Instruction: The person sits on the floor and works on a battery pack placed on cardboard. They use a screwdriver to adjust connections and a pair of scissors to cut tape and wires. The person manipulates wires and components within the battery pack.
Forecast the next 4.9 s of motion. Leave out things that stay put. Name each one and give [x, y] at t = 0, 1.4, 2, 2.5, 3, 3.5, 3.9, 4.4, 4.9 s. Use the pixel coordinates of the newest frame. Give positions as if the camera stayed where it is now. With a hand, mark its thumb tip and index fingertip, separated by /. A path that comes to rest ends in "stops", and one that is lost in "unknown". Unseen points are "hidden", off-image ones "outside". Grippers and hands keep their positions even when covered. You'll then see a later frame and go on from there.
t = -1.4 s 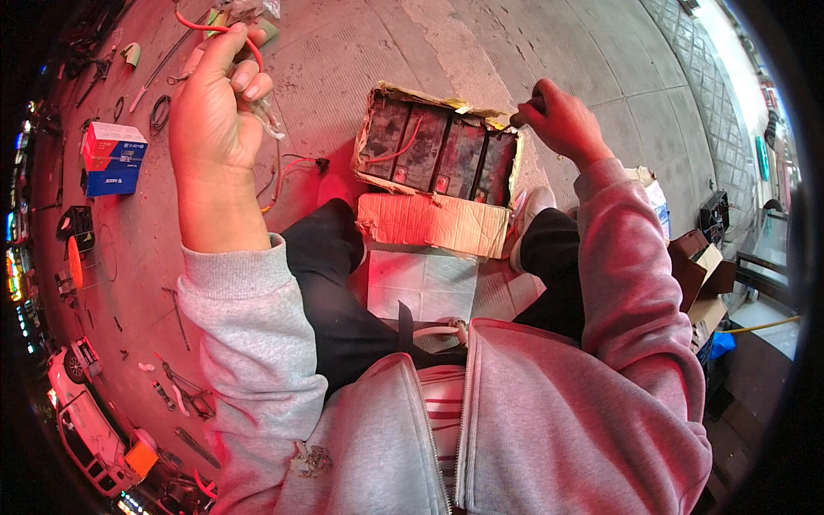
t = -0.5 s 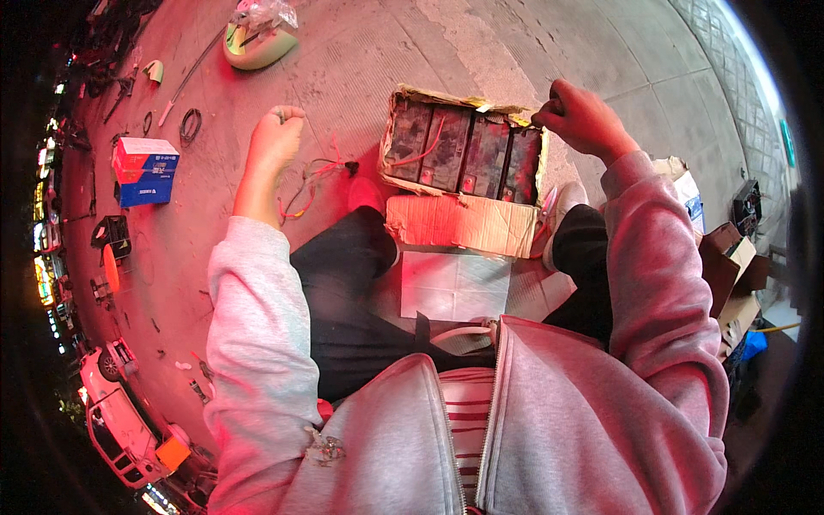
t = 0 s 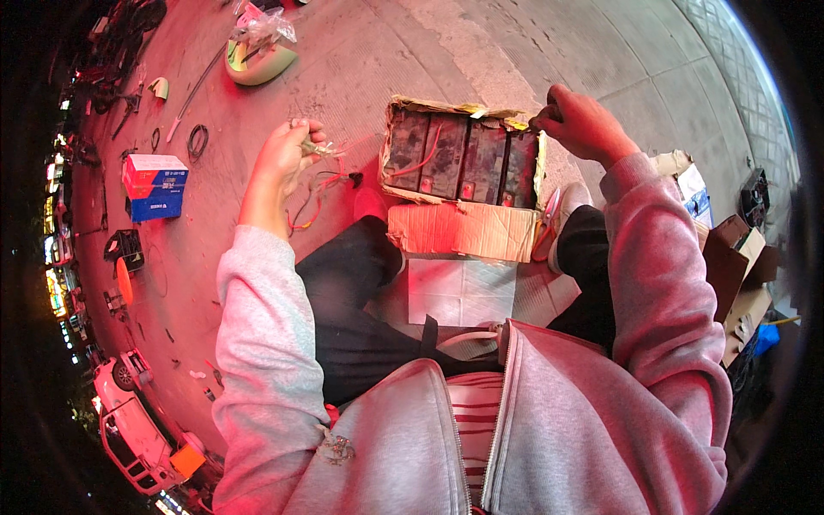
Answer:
screwdriver with gray and cream handle: [541, 118] [541, 120] [538, 119] [549, 122] [535, 118] [546, 122] [515, 103] [380, 172] [381, 173]
left hand: [304, 120]/[316, 125] [392, 176]/[376, 169] [386, 173]/[384, 172] [395, 161]/[394, 170] [392, 161]/[390, 172] [392, 161]/[391, 172] [398, 161]/[397, 172] [402, 157]/[393, 171] [401, 155]/[397, 168]
right hand: [540, 123]/[554, 110] [539, 116]/[562, 112] [544, 113]/[557, 104] [561, 109]/[573, 110] [546, 109]/[558, 110] [556, 112]/[573, 114] [537, 98]/[545, 89] [393, 181]/[394, 161] [393, 181]/[394, 159]

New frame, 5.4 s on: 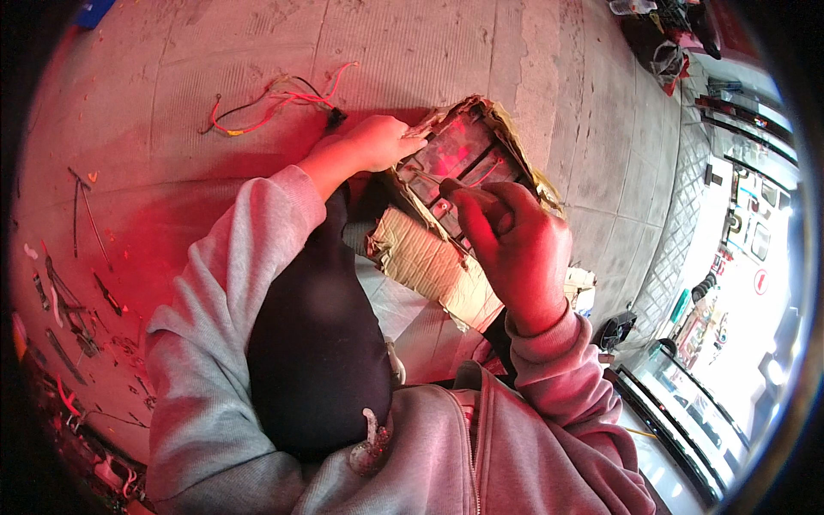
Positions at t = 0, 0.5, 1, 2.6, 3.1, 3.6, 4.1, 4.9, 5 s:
screwdriver with gray and cream handle: [453, 189] [447, 187] [446, 184] [445, 177] [436, 185] hidden hidden [451, 185] [450, 184]
left hand: [426, 145]/[399, 146] [428, 145]/[400, 147] [427, 145]/[400, 147] [430, 142]/[400, 146] [425, 143]/[405, 151] [499, 170]/[465, 220] [498, 194]/[459, 218] [419, 159]/[408, 142] [412, 156]/[406, 147]
right hand: [459, 204]/[489, 197] [450, 189]/[486, 207] [445, 194]/[466, 189] [457, 191]/[474, 192] [426, 184]/[440, 195] [393, 205]/[399, 167] [417, 244]/[416, 208] [467, 208]/[487, 175] [470, 205]/[491, 174]

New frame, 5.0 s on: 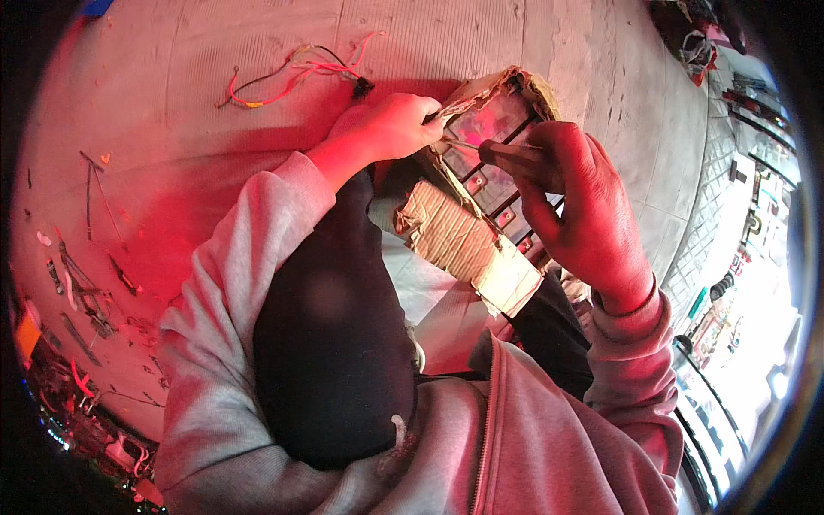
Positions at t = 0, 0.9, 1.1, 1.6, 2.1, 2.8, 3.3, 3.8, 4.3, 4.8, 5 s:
left hand: [445, 128]/[438, 118] [446, 118]/[459, 110] [445, 134]/[464, 126] [442, 145]/[447, 134] stops
right hand: [516, 177]/[540, 144] [528, 182]/[526, 141] [516, 170]/[528, 136] [518, 164]/[525, 137] [525, 164]/[526, 135] [511, 165]/[525, 129] [508, 175]/[533, 142] [513, 170]/[519, 132] stops

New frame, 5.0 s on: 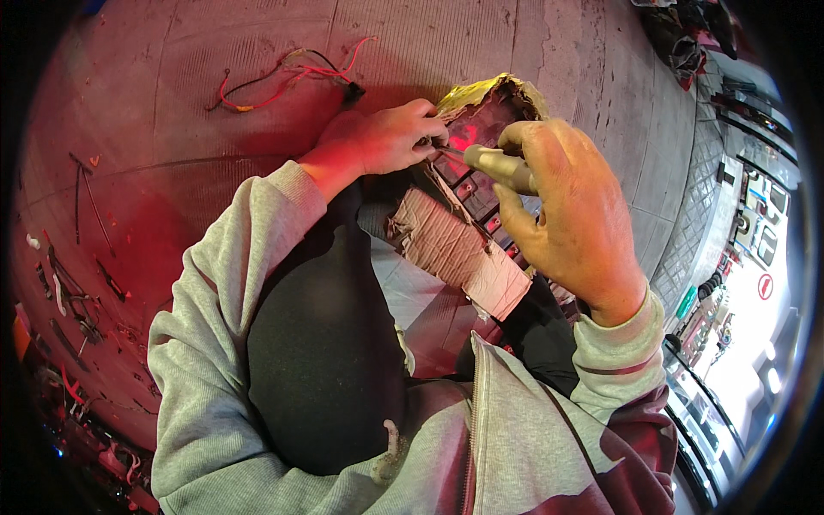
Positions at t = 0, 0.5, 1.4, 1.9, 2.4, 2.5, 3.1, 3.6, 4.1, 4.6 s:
screwdriver with gray and cream handle: [483, 158] [489, 156] [493, 162] [571, 234] [646, 287] [661, 300] [704, 342] [711, 343] [708, 331] [709, 347]
short red jumper wire: hidden hidden hidden hidden [475, 145] [474, 146] [471, 152] [496, 109] [379, 94] hidden
left hand: [429, 154]/[440, 140] [431, 153]/[441, 141] [435, 153]/[442, 145] [431, 145]/[430, 139] [423, 126]/[419, 120] [426, 133]/[423, 121] [453, 171]/[444, 161] [508, 105]/[499, 104] [388, 81]/[380, 66] [399, 117]/[395, 104]
right hand: [508, 177]/[517, 140] [511, 184]/[527, 153] [509, 182]/[530, 155] [592, 272]/[604, 247] [655, 315]/[669, 299] [665, 320]/[677, 305] [700, 357]/[705, 338] [713, 348]/[715, 334] [709, 335]/[712, 325] [711, 348]/[714, 338]

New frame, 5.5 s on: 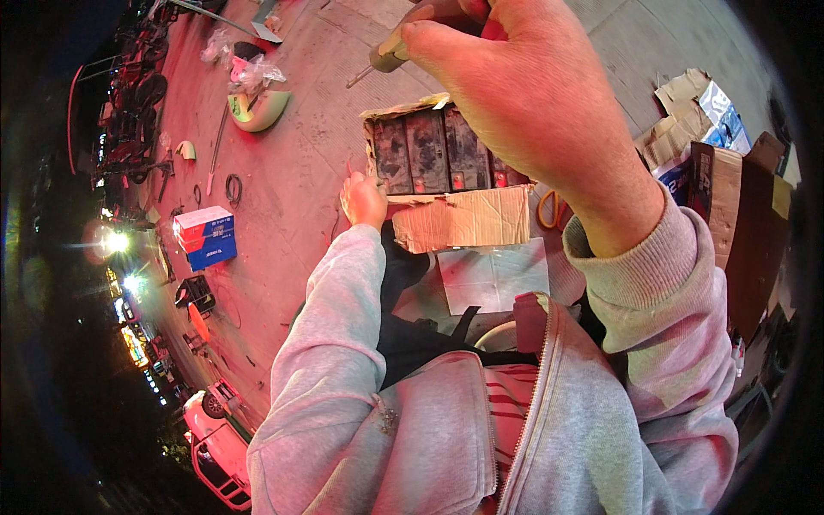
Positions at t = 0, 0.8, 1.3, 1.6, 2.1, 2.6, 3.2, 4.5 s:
screwdriver with gray and cream handle: [390, 54] [386, 63] [386, 69] [383, 69] [387, 70] stops
right hand: [420, 16]/[435, 10] [425, 29]/[437, 15] [415, 26]/[421, 14] [420, 34]/[424, 19] [418, 38]/[423, 23] [419, 41]/[424, 22] [421, 45]/[425, 30] [429, 48]/[431, 31]

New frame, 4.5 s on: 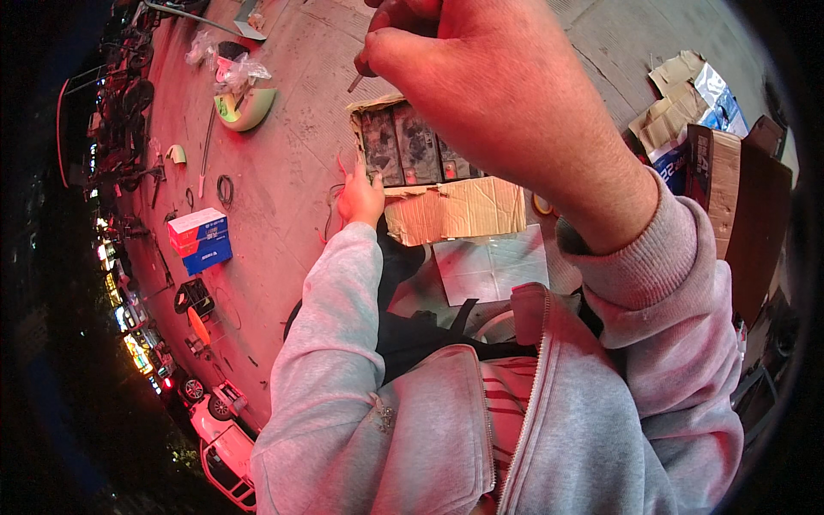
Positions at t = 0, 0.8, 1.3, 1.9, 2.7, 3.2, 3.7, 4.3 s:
screwdriver with gray and cream handle: [364, 66] outside [584, 76] [576, 132] [554, 129] [554, 129] hidden hidden
orange-handled scissors: [541, 205] [541, 205] [541, 205] [541, 205] [579, 153] [507, 243] [329, 320] [335, 221]
left hand: [373, 181]/[363, 162] [372, 174]/[365, 165] [516, 193]/[499, 172] [508, 220]/[505, 178] [518, 200]/[508, 182] [524, 190]/[522, 182] [421, 171]/[389, 181] [402, 176]/[413, 189]
right hand: [407, 31]/[409, 14] outside [582, 46]/[601, 47] [574, 142]/[570, 142] [542, 194]/[559, 193] [568, 165]/[570, 173] [466, 167]/[504, 145] [361, 186]/[413, 154]

